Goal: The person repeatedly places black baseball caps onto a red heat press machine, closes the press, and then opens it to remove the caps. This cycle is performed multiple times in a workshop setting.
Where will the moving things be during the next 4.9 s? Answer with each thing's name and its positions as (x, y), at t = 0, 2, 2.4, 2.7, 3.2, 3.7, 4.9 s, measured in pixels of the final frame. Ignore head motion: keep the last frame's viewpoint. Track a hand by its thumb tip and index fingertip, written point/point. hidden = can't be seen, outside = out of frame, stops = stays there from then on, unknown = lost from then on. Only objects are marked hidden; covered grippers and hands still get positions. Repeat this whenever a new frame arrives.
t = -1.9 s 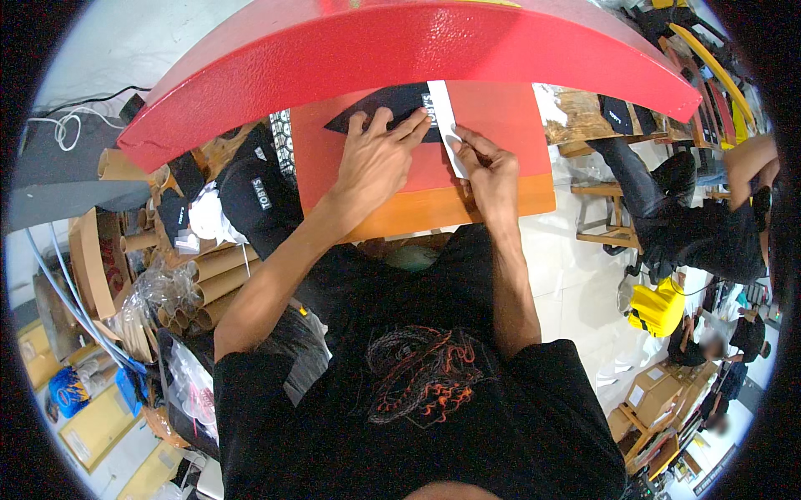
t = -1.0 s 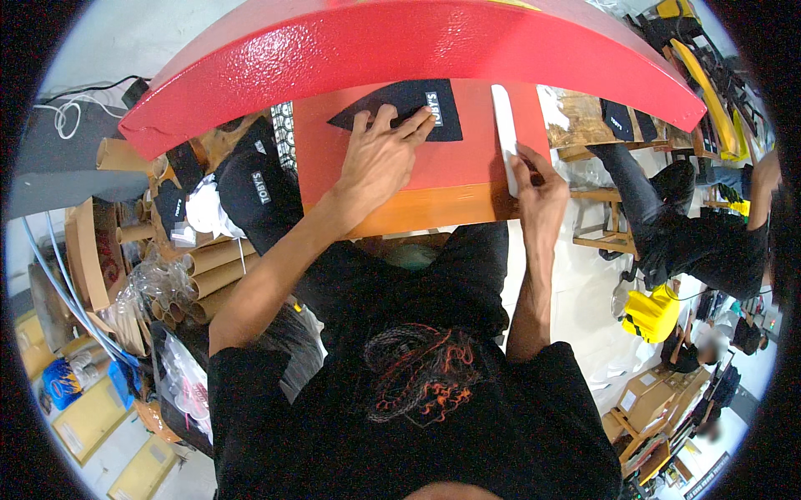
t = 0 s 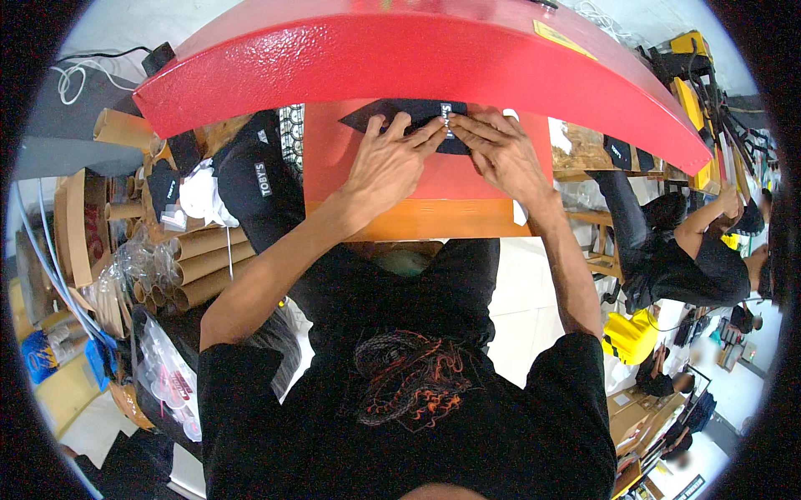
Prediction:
red heat press lid with black handle: (419, 52) hidden hidden (370, 94) (418, 26) (434, 55) hidden
left hand: (412, 163)/(438, 130) outside (449, 470)/(479, 481) (563, 183)/(551, 112) (530, 220)/(517, 169) (452, 251)/(474, 206) (361, 160)/(354, 134)

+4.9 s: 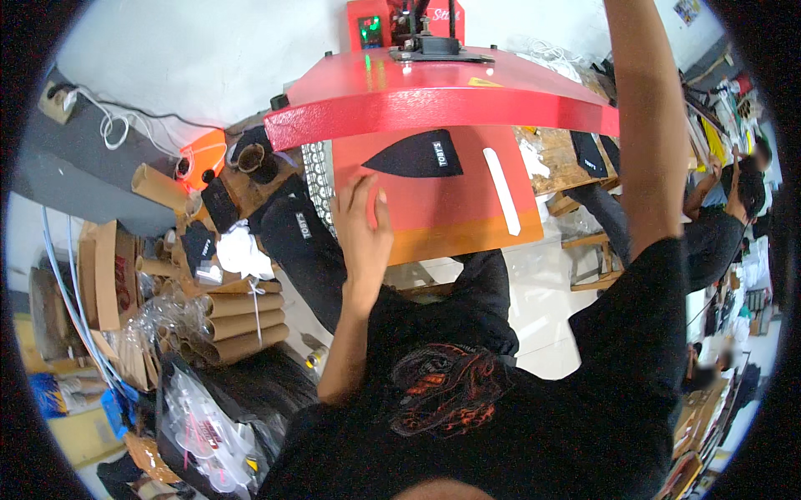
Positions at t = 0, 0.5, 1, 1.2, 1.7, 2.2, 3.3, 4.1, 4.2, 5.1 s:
black triangular cap panel: (418, 156) (418, 165) (415, 169) (417, 166) (415, 162) (415, 161) (425, 162) (371, 252) (347, 248) (290, 228)
left hand: (385, 197)/(378, 180) (388, 181)/(381, 174) (390, 186)/(384, 176) (391, 188)/(385, 176) (394, 190)/(388, 175) (403, 199)/(391, 175) (427, 149)/(420, 155) (330, 251)/(358, 238) (305, 246)/(320, 245) (381, 190)/(378, 170)

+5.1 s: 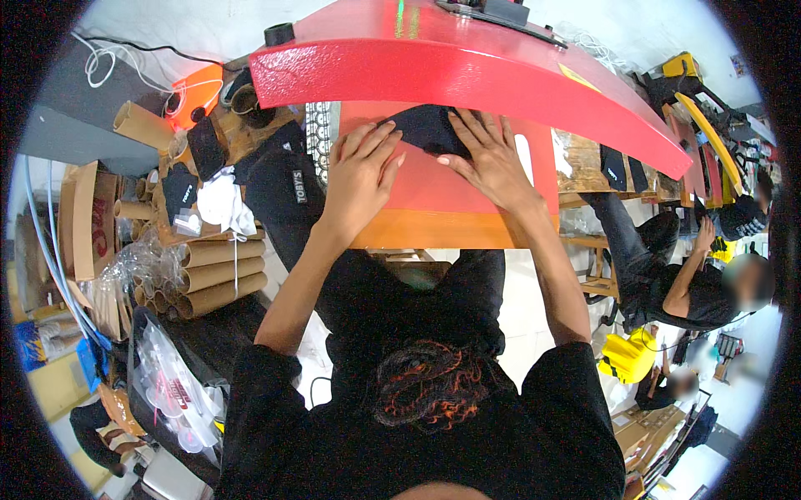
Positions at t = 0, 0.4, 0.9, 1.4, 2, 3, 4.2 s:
black triangular cap panel: (425, 129) (439, 132) stops
left hand: (395, 159)/(395, 135) (398, 146)/(395, 124) (403, 164)/(397, 133) (405, 158)/(397, 126) (388, 187)/(381, 145) (429, 249)/(440, 227) (434, 176)/(446, 155)
right hand: (445, 160)/(460, 115) (475, 149)/(497, 111) (461, 194)/(483, 154) (453, 192)/(481, 155) (570, 175)/(569, 173) (567, 162)/(567, 166) (513, 154)/(516, 157)

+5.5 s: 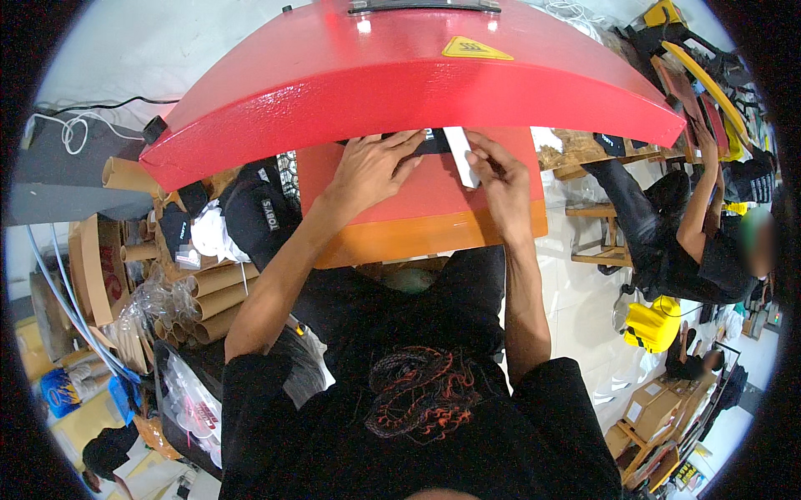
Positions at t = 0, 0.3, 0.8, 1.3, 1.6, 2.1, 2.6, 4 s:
white guide strip: (461, 155) (447, 155) (447, 155) (446, 153) (447, 154) (490, 154) hidden hidden
left hand: (414, 165)/(419, 136) (413, 165)/(419, 135) (413, 162)/(419, 135) (412, 161)/(418, 134) (412, 161)/(420, 133) (414, 160)/(421, 133) (416, 160)/(421, 131) (324, 490)/outside
right hand: (471, 157)/(469, 140) (456, 155)/(450, 140) (458, 160)/(450, 144) (460, 158)/(450, 144) (460, 158)/(450, 143) (502, 167)/(500, 151) (443, 132)/(439, 118) unknown

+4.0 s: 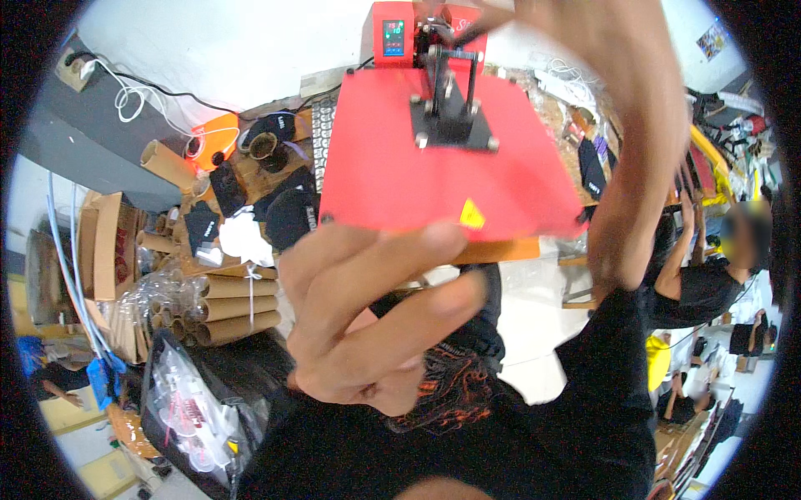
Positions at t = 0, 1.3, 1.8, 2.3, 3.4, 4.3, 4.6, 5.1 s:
red heat press lid with black handle: hidden (423, 168) (442, 157) (425, 119) stops
black triangular cap panel: hidden hidden hidden (409, 163) (398, 173) (280, 225) stops
small TOBY'S logo transfer: hidden hidden hidden (431, 160) (420, 168) (298, 222) stops
left hand: (414, 314)/(435, 256) (377, 235)/(400, 217) (390, 331)/(377, 269) (371, 176)/(363, 174) (355, 158)/(350, 143) (276, 216)/(266, 202) (368, 200)/(364, 180) (356, 252)/(359, 236)

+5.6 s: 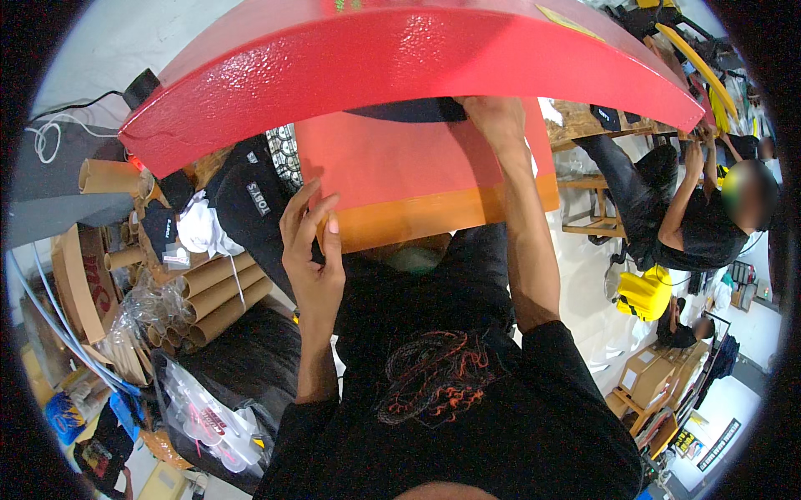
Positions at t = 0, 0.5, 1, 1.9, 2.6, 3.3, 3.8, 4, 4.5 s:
white guide strip: (532, 160) (532, 160) (532, 160) (532, 160) (532, 160) (511, 126) (494, 129) (475, 124) (463, 124)
left hand: (331, 221)/(335, 199) (339, 225)/(343, 201) (387, 236)/(393, 213) (417, 227)/(425, 204) (391, 123)/(398, 106) (417, 129)/(425, 101) (426, 128)/(428, 101) stops
right hand: (457, 89)/(466, 82) (555, 153)/(559, 150) (533, 110)/(540, 111) (550, 86)/(548, 88) (440, 103)/(439, 89) (522, 154)/(536, 152) (496, 147)/(495, 124) (477, 140)/(473, 119) (469, 142)/(463, 126)

